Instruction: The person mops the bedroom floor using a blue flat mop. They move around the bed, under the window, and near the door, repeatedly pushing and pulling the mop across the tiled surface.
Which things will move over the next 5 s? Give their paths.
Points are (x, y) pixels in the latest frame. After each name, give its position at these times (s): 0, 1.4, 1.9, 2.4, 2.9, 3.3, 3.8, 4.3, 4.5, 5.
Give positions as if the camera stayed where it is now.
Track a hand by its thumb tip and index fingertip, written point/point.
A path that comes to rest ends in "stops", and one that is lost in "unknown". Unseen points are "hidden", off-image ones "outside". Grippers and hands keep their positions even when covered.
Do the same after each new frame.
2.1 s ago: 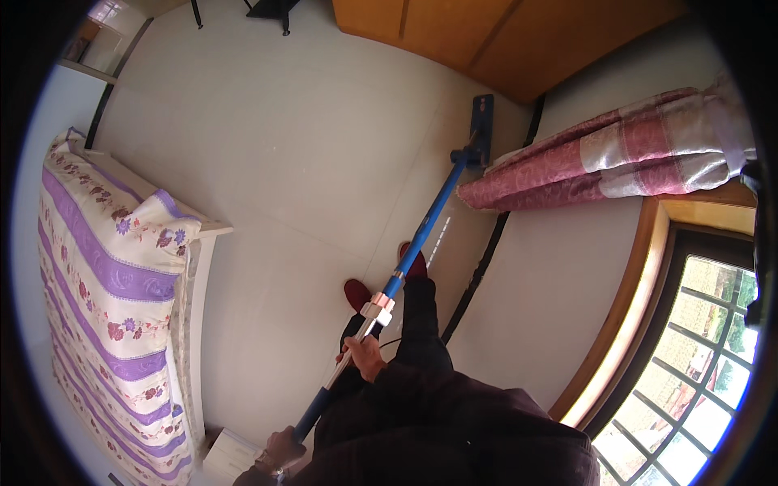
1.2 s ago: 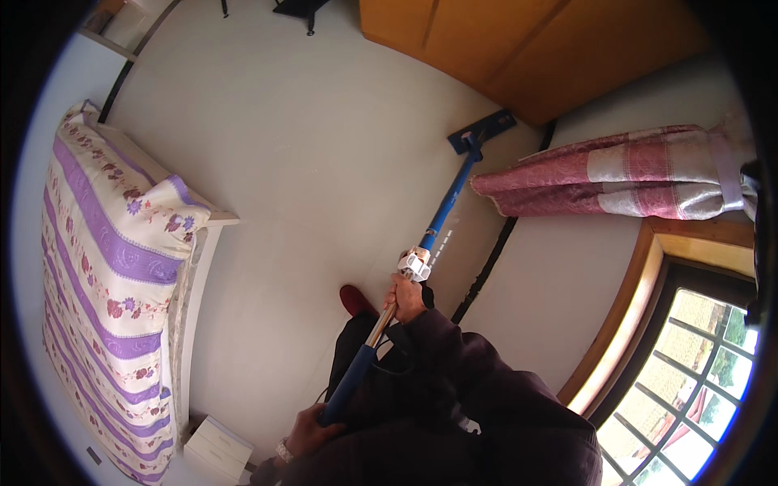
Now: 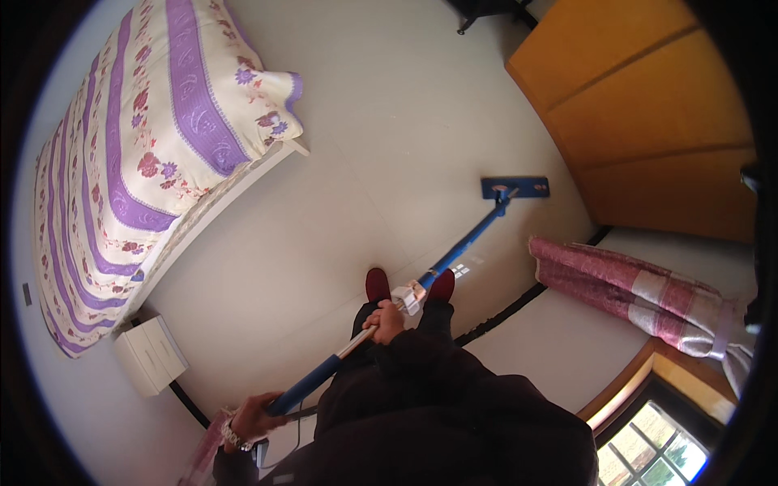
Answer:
blue flat mop: (423, 282) (422, 184) (400, 163) (341, 323) (311, 297) (329, 202) (363, 165) (410, 201) (415, 162) (395, 95)
left hand: (293, 420)/(290, 400) (338, 378)/(323, 353) (352, 376)/(336, 353) (245, 478)/(238, 472) outside/(230, 480) (285, 406)/(267, 404) (345, 370)/(328, 372) (380, 386)/(374, 392) (404, 345)/(394, 351) (433, 255)/(425, 270)
right hand: (381, 300)/(383, 307) (388, 228)/(389, 234) (372, 207)/(376, 211) (302, 361)/(304, 367) (279, 343)/(284, 347) (306, 248)/(309, 250) (344, 215)/(346, 220) (389, 252)/(392, 261) (398, 216)/(403, 226) (390, 152)/(395, 158)

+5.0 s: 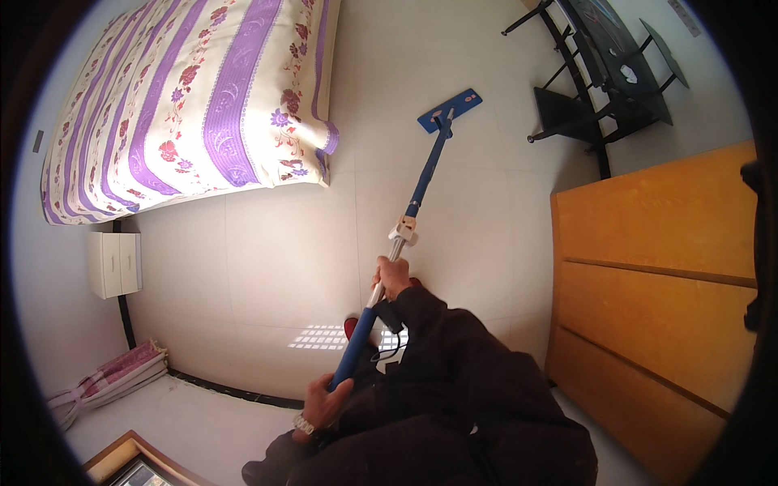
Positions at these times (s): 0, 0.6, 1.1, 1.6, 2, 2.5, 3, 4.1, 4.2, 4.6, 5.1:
blue flat mop: (408, 216) (318, 289) (346, 220) (400, 144) (408, 97) (412, 40) (429, 3) outside outside outside outside
left hand: (347, 386)/(340, 386) (236, 431)/(230, 427) (256, 386)/(245, 380) (326, 306)/(308, 306) (347, 215)/(326, 222) (354, 97)/(337, 106) (396, 21)/(379, 27) outside outside outside outside
right hand: (378, 261)/(379, 269) (281, 329)/(284, 333) (307, 266)/(309, 271) (361, 193)/(363, 199) (374, 140)/(376, 146) (384, 72)/(385, 78) (405, 25)/(406, 30) outside outside outside outside

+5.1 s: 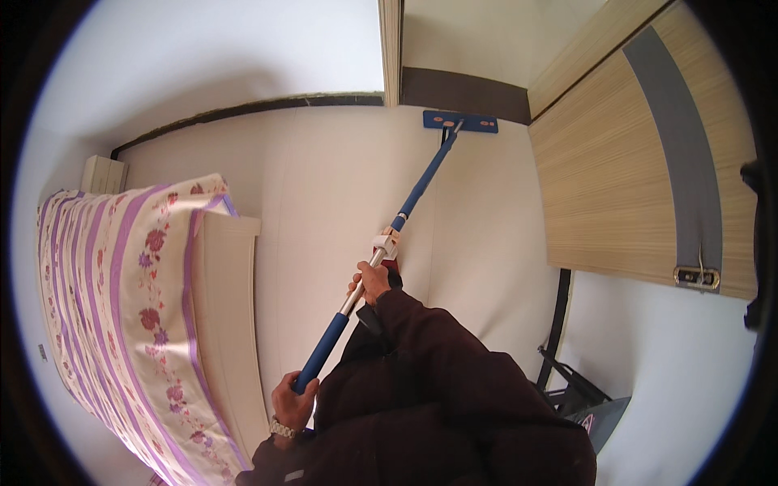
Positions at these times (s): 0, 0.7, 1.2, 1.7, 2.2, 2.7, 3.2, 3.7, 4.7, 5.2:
blue flat mop: (395, 226) (423, 113) (386, 190) (409, 148) (382, 195) (364, 224) (407, 158) (353, 199) (357, 137) (349, 159)
left hand: (314, 382)/(300, 375) (350, 222)/(332, 220) (256, 330)/(241, 329) (310, 292)/(298, 293) (275, 340)/(271, 341) (241, 371)/(238, 370) (301, 313)/(295, 310) (197, 349)/(194, 342) (186, 273)/(181, 275) (168, 296)/(161, 284)
right hand: (359, 265)/(361, 268) (390, 146)/(391, 153) (344, 209)/(343, 215) (376, 180)/(374, 185) (340, 226)/(345, 228) (327, 249)/(321, 258) (373, 192)/(373, 199) (309, 228)/(310, 233) (310, 168)/(311, 177) (297, 186)/(297, 193)

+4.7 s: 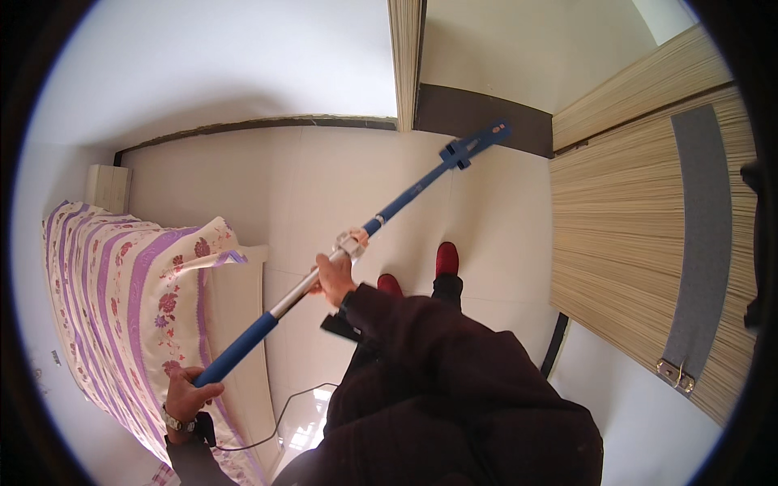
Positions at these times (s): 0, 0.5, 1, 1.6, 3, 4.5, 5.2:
blue flat mop: (365, 232) (356, 256) (372, 270) (432, 249) (402, 254) (448, 183) (524, 38)
left hand: (219, 391)/(212, 385) (204, 400)/(195, 389) (259, 414)/(253, 410) (319, 380)/(315, 377) (293, 408)/(291, 403) (326, 348)/(323, 343) (505, 97)/(491, 89)
right hand: (316, 259)/(317, 264) (304, 281)/(305, 285) (331, 300)/(337, 301) (397, 274)/(397, 279) (364, 285)/(366, 289) (403, 224)/(401, 231) (501, 61)/(503, 65)

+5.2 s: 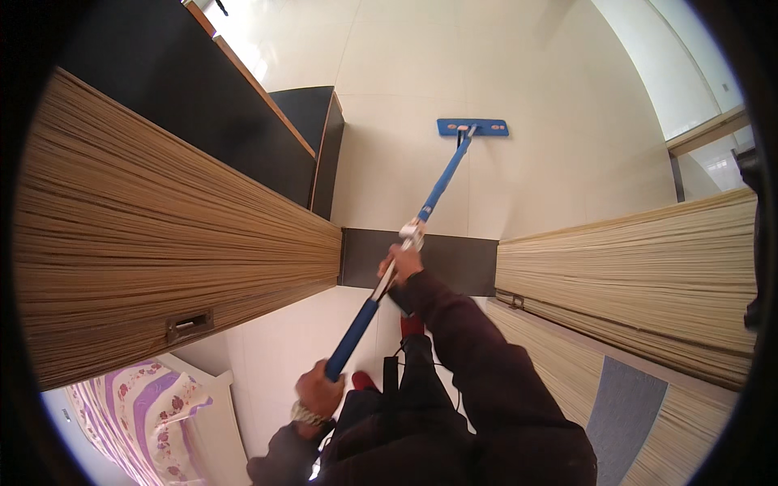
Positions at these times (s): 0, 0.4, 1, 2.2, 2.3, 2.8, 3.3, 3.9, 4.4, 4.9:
blue flat mop: (417, 224) (394, 280) (361, 298) (463, 124) (469, 125) (489, 88) (382, 31) (169, 137) (139, 381) outside
left hand: (342, 378)/(329, 368) (300, 425)/(287, 417) (264, 441)/(251, 436) (355, 191)/(337, 190) (363, 184)/(343, 185) (407, 116)/(392, 125) (188, 49)/(180, 62) (98, 143)/(100, 144) unknown
right hand: (389, 252)/(391, 259) (354, 315)/(354, 320) (318, 340)/(319, 343) (420, 150)/(416, 157) (427, 153)/(425, 159) (478, 122)/(477, 129) (401, 95)/(400, 95) (239, 119)/(238, 130) (214, 331)/(235, 352) outside

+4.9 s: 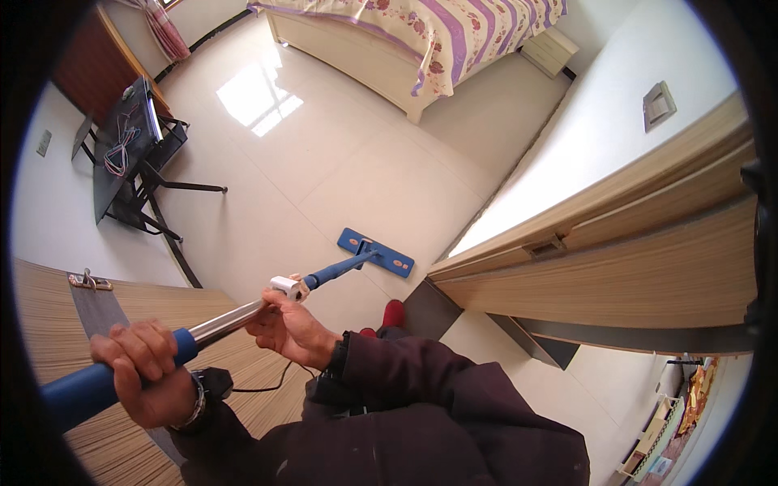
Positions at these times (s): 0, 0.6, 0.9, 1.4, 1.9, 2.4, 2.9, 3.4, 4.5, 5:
blue flat mop: (280, 294) (335, 216) (326, 208) (286, 217) (312, 217) (433, 119) (459, 118) (417, 120) (424, 221) (467, 150)
left hand: (119, 370)/(128, 370) (192, 260)/(194, 270) (204, 241)/(201, 244) (116, 258)/(117, 253) (170, 274)/(171, 282) (360, 152)/(352, 168) (384, 151)/(383, 162) (285, 224)/(286, 232) (285, 202)/(284, 207) (310, 187)/(309, 193)
right hand: (265, 292)/(254, 310) (305, 232)/(296, 244) (302, 223)/(300, 227) (279, 237)/(276, 242) (285, 238)/(278, 243) (398, 149)/(391, 156) (418, 157)/(415, 166) (386, 173)/(386, 182) (374, 313)/(372, 332) (443, 211)/(438, 224)

